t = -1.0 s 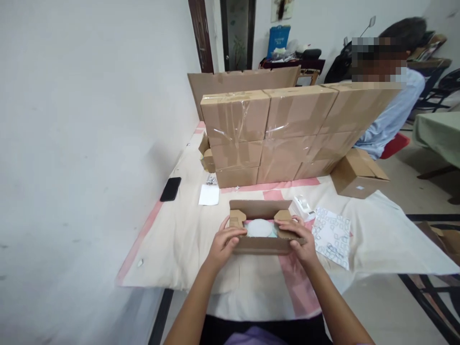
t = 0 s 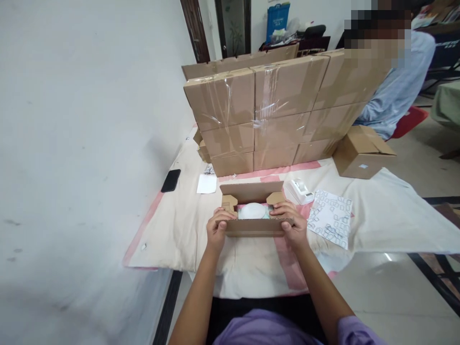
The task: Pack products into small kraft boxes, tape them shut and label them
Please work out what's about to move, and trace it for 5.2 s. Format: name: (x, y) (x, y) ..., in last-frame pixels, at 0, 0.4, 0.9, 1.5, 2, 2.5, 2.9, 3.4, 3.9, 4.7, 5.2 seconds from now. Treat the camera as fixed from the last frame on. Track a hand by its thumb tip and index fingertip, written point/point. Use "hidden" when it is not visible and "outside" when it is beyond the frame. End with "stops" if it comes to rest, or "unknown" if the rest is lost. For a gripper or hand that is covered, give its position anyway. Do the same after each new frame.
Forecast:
left hand: (224, 222)/(233, 224) (224, 222)/(229, 215) (224, 217)/(215, 201) (224, 217)/(217, 203) (227, 213)/(211, 195) (228, 214)/(216, 192) (227, 214)/(214, 190) (227, 215)/(216, 189) (226, 216)/(220, 188) (233, 215)/(233, 208) (273, 229)/(267, 203)
right hand: (282, 223)/(273, 220) (282, 223)/(273, 218) (283, 221)/(277, 212) (286, 221)/(279, 211) (282, 215)/(283, 219) (281, 213)/(292, 190) (280, 221)/(287, 187) (278, 220)/(282, 186) (278, 222)/(281, 187) (280, 218)/(280, 201) (279, 214)/(275, 201)

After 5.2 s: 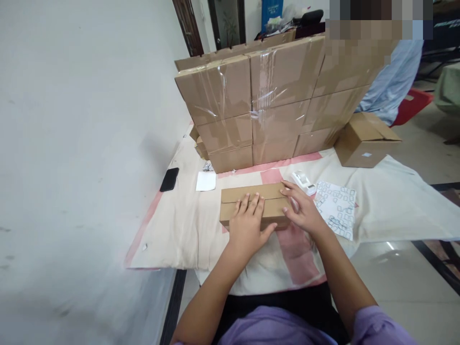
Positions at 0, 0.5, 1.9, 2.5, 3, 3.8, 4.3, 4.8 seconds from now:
left hand: (275, 223)/(268, 196) (269, 221)/(267, 196) (248, 220)/(242, 199) stops
right hand: (281, 207)/(276, 194) (270, 209)/(260, 198) (309, 200)/(308, 185) (310, 174)/(308, 184) (300, 177)/(305, 181) (305, 175)/(304, 182) (309, 182)/(307, 192) (304, 182)/(311, 188)

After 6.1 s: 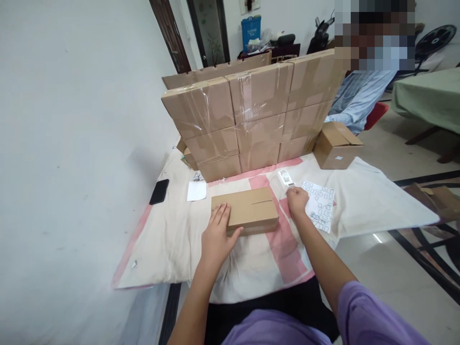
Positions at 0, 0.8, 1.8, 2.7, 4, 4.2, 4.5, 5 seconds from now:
long kraft box: (245, 211) (242, 221) (240, 219) (243, 214) stops
piece of clear tape: (288, 189) (243, 227) (215, 216) (233, 197) (234, 200) (235, 208) (235, 204) (235, 212)
left hand: (238, 226)/(230, 206) (236, 226)/(235, 215) (213, 217)/(216, 221) (233, 196)/(234, 199) (234, 199)/(235, 192) (236, 210)/(236, 192) (236, 203)/(239, 193) (243, 232)/(249, 233)
right hand: (291, 191)/(292, 196) (250, 234)/(254, 246) (243, 202)/(243, 183) (241, 217)/(243, 197) (245, 227)/(235, 214) (244, 228)/(234, 215) (245, 229)/(235, 216) (320, 201)/(309, 196)

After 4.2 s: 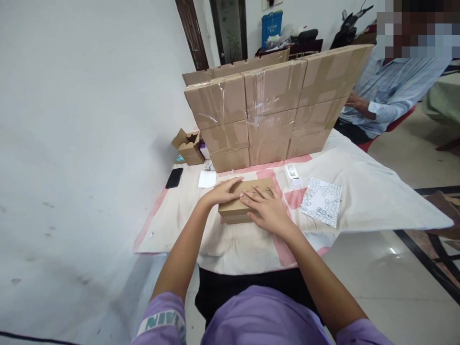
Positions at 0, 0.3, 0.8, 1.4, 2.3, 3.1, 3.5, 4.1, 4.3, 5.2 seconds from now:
left hand: (243, 195)/(244, 181) (243, 190)/(247, 182) (247, 211)/(252, 212) (334, 239)/(337, 222) (330, 236)/(337, 221) (329, 234)/(334, 221) (330, 234)/(334, 219) (330, 234)/(333, 220) (330, 234)/(333, 220) (327, 236)/(334, 222)
right hand: (249, 211)/(240, 199) (249, 212)/(241, 200) (325, 194)/(314, 190) (330, 194)/(326, 188) (318, 190)/(321, 189) (321, 190)/(322, 190) (319, 191)/(318, 189) stops

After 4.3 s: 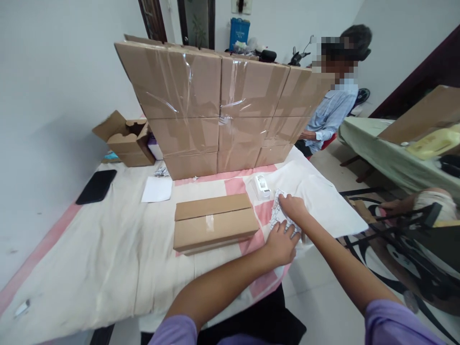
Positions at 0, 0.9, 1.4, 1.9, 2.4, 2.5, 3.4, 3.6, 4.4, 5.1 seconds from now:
long kraft box: (215, 223) (215, 223) (215, 223) (215, 223) (215, 223) (215, 223) (215, 223) (215, 223) (202, 222) (198, 223)
piece of clear tape: (210, 222) (210, 222) (210, 222) (210, 222) (210, 222) (210, 222) (210, 222) (210, 222) (192, 220) (184, 221)
small label sticker: hidden hidden hidden hidden hidden hidden (293, 191) (295, 194) (257, 207) (253, 214)
left hand: (297, 249)/(298, 233) (293, 250)/(298, 235) (292, 249)/(299, 236) (294, 250)/(300, 235) (295, 249)/(300, 235) (295, 249)/(300, 235) (297, 244)/(296, 233) (294, 237)/(293, 236) (160, 241)/(160, 226) (163, 237)/(161, 218)
right hand: (284, 201)/(283, 199) (287, 201)/(283, 197) (289, 200)/(285, 198) (281, 199)/(279, 201) (284, 198)/(281, 198) (284, 197)/(281, 198) (298, 191)/(293, 192) (299, 194)/(294, 194) (258, 209)/(255, 206) (255, 214)/(250, 212)

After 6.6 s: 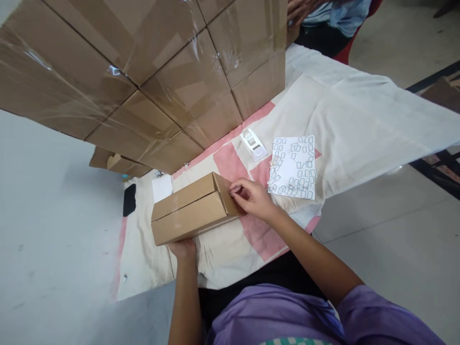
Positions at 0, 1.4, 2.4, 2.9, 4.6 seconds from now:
long kraft box: (194, 209) (203, 202) (357, 64) hidden hidden
small kraft box with open flaps: (121, 164) (121, 164) (121, 164) (121, 164) (96, 160)
piece of clear tape: (178, 216) (191, 211) hidden hidden hidden
left hand: (165, 230)/(168, 216) (167, 226)/(169, 216) (172, 221)/(182, 218) (170, 220)/(182, 219) (94, 175)/(100, 179)
right hand: (235, 193)/(230, 191) (236, 195)/(232, 169) (360, 73)/(405, 30) unknown

